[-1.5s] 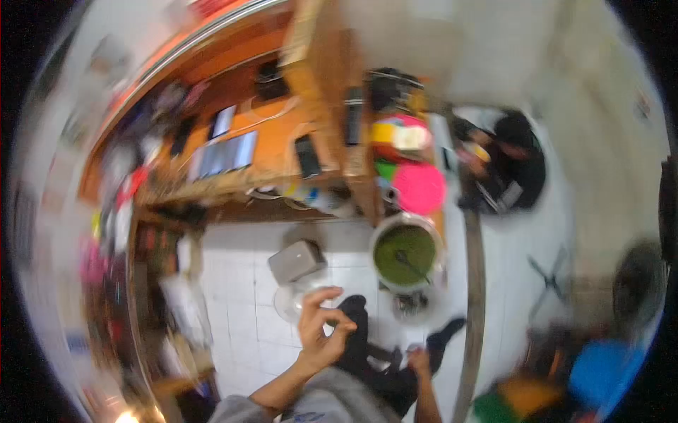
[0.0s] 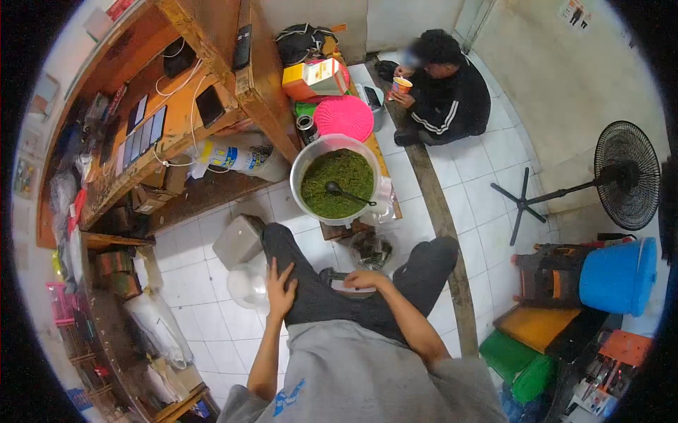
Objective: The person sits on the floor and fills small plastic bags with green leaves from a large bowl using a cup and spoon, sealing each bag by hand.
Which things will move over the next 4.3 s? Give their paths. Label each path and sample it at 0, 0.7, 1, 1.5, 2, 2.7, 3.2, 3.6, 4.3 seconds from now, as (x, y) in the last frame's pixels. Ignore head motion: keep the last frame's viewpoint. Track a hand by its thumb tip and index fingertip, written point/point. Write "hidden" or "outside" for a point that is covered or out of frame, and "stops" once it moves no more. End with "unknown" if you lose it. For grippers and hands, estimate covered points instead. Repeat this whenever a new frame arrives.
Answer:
small clear zip bag: hidden hidden (386, 200) (409, 241) (374, 260) (356, 280) (337, 268) (354, 265) (349, 254)
left hand: (291, 280)/(286, 264) (267, 308)/(260, 303) (276, 270)/(273, 261) (387, 235)/(390, 235) (366, 258)/(367, 259) (353, 277)/(353, 279) (334, 261)/(333, 266) (350, 259)/(342, 258) (352, 266)/(353, 232)
right hand: (345, 286)/(350, 281) (383, 203)/(384, 201) (396, 194)/(397, 194) (422, 234)/(411, 241) (384, 257)/(389, 247) (360, 272)/(362, 261) (341, 265)/(342, 250) (362, 255)/(363, 244) (355, 256)/(355, 246)

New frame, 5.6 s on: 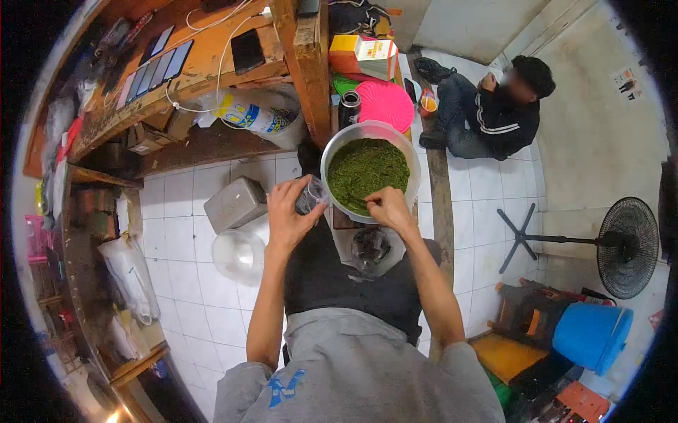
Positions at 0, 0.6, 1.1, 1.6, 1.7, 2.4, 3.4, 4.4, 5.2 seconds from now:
black measuring spoon: (366, 200) (398, 172) (388, 176) (380, 179) stops
small clear zip bag: (310, 196) (364, 166) (365, 165) (387, 162) (384, 165) (404, 233) hidden hidden hidden
small clear zip bag: hidden hidden hidden hidden hidden hidden hidden (431, 237) (389, 251)
left hand: (322, 205)/(309, 179) (371, 177)/(363, 152) (368, 175)/(360, 154) (370, 181)/(351, 143) (373, 180)/(355, 143) (402, 226)/(402, 224) (339, 241)/(342, 248) (408, 234)/(408, 230) (393, 250)/(391, 253)
right hand: (373, 206)/(370, 199) (411, 191)/(409, 180) (393, 182)/(396, 171) (393, 172)/(392, 165) (394, 174)/(393, 167) (413, 231)/(421, 217) (400, 204)/(404, 202) (448, 231)/(442, 235) (396, 257)/(398, 244)

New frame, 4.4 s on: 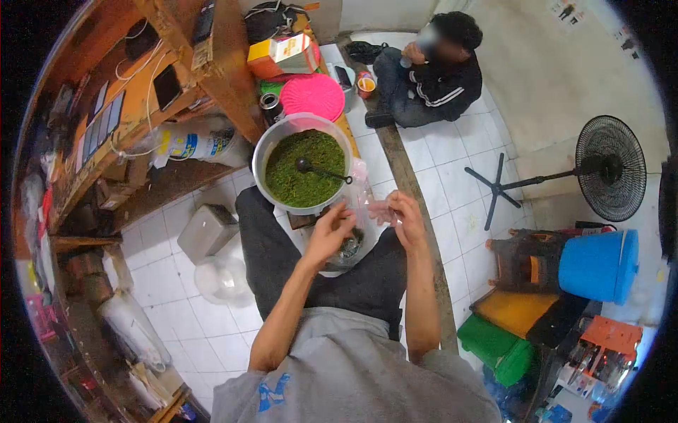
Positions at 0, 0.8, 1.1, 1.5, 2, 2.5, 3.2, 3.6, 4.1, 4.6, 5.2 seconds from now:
black measuring spoon: (321, 171) (321, 171) (321, 171) (321, 171) (321, 171) (320, 166) (317, 189) (318, 175) (339, 150) hidden hidden
small clear zip bag: (373, 209) (330, 234) (335, 239) (329, 225) (315, 240) (273, 234) (243, 234) (251, 193) (290, 163) (299, 156) (302, 183)
left hand: (348, 213)/(349, 209) (334, 233)/(335, 236) (334, 235)/(334, 238) (313, 226)/(304, 209) (314, 245)/(301, 203) (287, 245)/(267, 217) (258, 243)/(234, 219) (266, 201)/(246, 178) (302, 168)/(283, 149) (292, 166)/(263, 142) (297, 172)/(298, 174)
right hand: (390, 199)/(384, 204) (339, 240)/(338, 225) (342, 233)/(341, 216) (346, 222)/(345, 211) (328, 244)/(326, 228) (329, 176)/(329, 172) (320, 193)/(318, 188) (324, 180)/(321, 179) (342, 172)/(339, 161) (304, 158)/(304, 151) (305, 178)/(309, 162)

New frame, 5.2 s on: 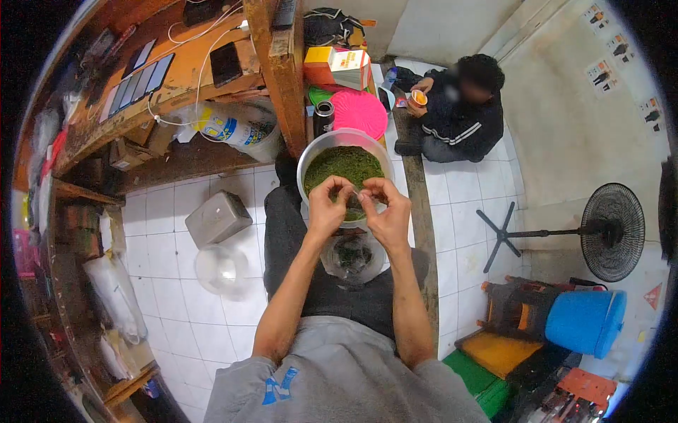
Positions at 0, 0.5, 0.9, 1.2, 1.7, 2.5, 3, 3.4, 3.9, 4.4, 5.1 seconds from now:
small clear zip bag: (355, 199) (359, 207) (367, 248) hidden hidden hidden hidden hidden hidden hidden hidden
small clear zip bag: hidden hidden hidden hidden (401, 241) (377, 243) (363, 249) (362, 246) (362, 245) (353, 234) (330, 236)
left hand: (351, 187)/(350, 189) (350, 195)/(351, 197) (340, 244)/(336, 229) (328, 255)/(325, 242) (380, 242)/(382, 239) (368, 240)/(367, 244) (363, 244)/(358, 246) (363, 245)/(358, 248) (362, 238)/(358, 243) (342, 229)/(338, 207) (343, 250)/(333, 217)
right hand: (362, 196)/(368, 181) (370, 210)/(376, 198) (375, 249)/(381, 242) (384, 210)/(389, 210) (413, 235)/(406, 239) (381, 248)/(391, 235) (368, 251)/(370, 232) (369, 249)/(369, 231) (369, 239)/(369, 228) (371, 232)/(374, 224) (364, 199)/(366, 195)

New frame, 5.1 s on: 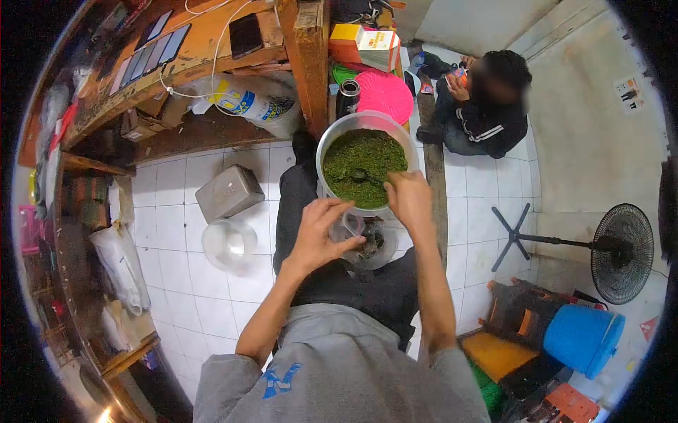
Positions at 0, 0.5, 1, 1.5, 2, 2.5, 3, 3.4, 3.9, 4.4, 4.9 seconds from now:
black measuring spoon: (374, 180) (383, 183) (376, 184) (396, 167) (394, 169) stops
small clear zip bag: (347, 226) (304, 217) (319, 190) (369, 159) (362, 161) (373, 175) (380, 219) hidden hidden hidden hidden
small clear zip bag: hidden hidden hidden hidden hidden hidden hidden hidden (407, 204) (405, 235) (383, 237)
left hand: (360, 242)/(353, 207) (321, 230)/(303, 193) (333, 203)/(318, 167) (378, 171)/(365, 145) (373, 170)/(355, 141) (369, 172)/(368, 162) (379, 211)/(378, 212) (347, 242)/(343, 220) (346, 255)/(347, 246) (394, 233)/(396, 237) (381, 230)/(383, 231)
right hand: (386, 189)/(389, 185) (392, 197)/(397, 197) (384, 191)/(383, 187) (410, 191)/(407, 181) (379, 172)/(381, 157) (388, 180)/(388, 173) (388, 218)/(396, 207) (398, 221)/(405, 216) (418, 202)/(417, 205) (419, 234)/(414, 238) (388, 238)/(397, 220)

